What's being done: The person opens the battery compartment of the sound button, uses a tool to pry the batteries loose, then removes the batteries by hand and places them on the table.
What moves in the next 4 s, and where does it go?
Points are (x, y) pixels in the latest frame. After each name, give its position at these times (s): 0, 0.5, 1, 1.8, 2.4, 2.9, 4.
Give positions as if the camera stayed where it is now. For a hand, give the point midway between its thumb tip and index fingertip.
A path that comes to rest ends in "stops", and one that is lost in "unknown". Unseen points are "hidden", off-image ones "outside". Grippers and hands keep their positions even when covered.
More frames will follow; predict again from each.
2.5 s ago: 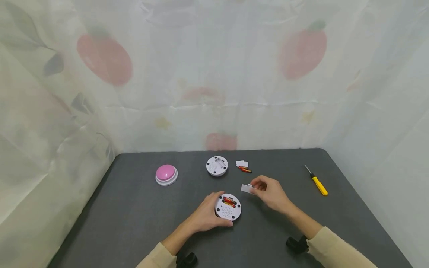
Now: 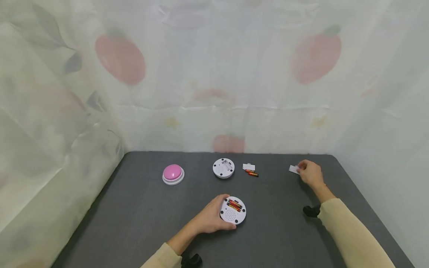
yellow-handled screwdriver: hidden hidden hidden (324, 188) (323, 186) (318, 184) (286, 187)
right hand: (294, 169) (296, 169) (305, 165) (323, 185) (323, 190) (319, 186) (283, 187)

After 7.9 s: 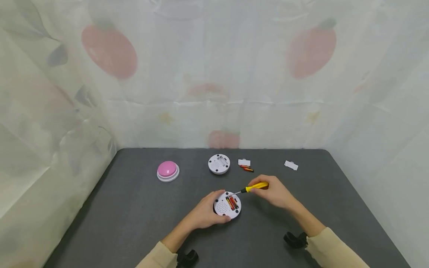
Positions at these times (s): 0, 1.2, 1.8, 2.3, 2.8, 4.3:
yellow-handled screwdriver: (251, 188) (249, 188) (259, 187) (285, 192) (310, 187) (328, 186)
right hand: (245, 190) (244, 188) (256, 191) (283, 195) (311, 190) (327, 188)

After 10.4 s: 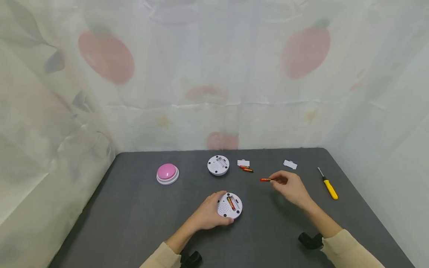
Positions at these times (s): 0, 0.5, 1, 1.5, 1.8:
red and orange battery: (266, 180) (277, 168) (287, 161) (292, 162) (291, 167)
right hand: (267, 183) (278, 171) (287, 163) (292, 165) (292, 169)

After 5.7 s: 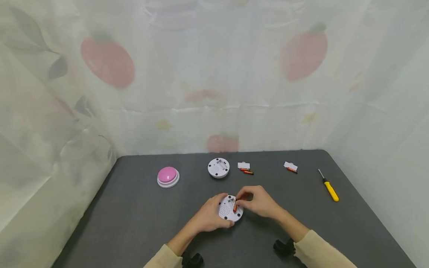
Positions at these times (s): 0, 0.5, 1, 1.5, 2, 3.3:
red and orange battery: (235, 207) (240, 206) (253, 196) (268, 179) (283, 169) (293, 173)
right hand: (232, 203) (239, 206) (253, 198) (270, 182) (285, 172) (295, 176)

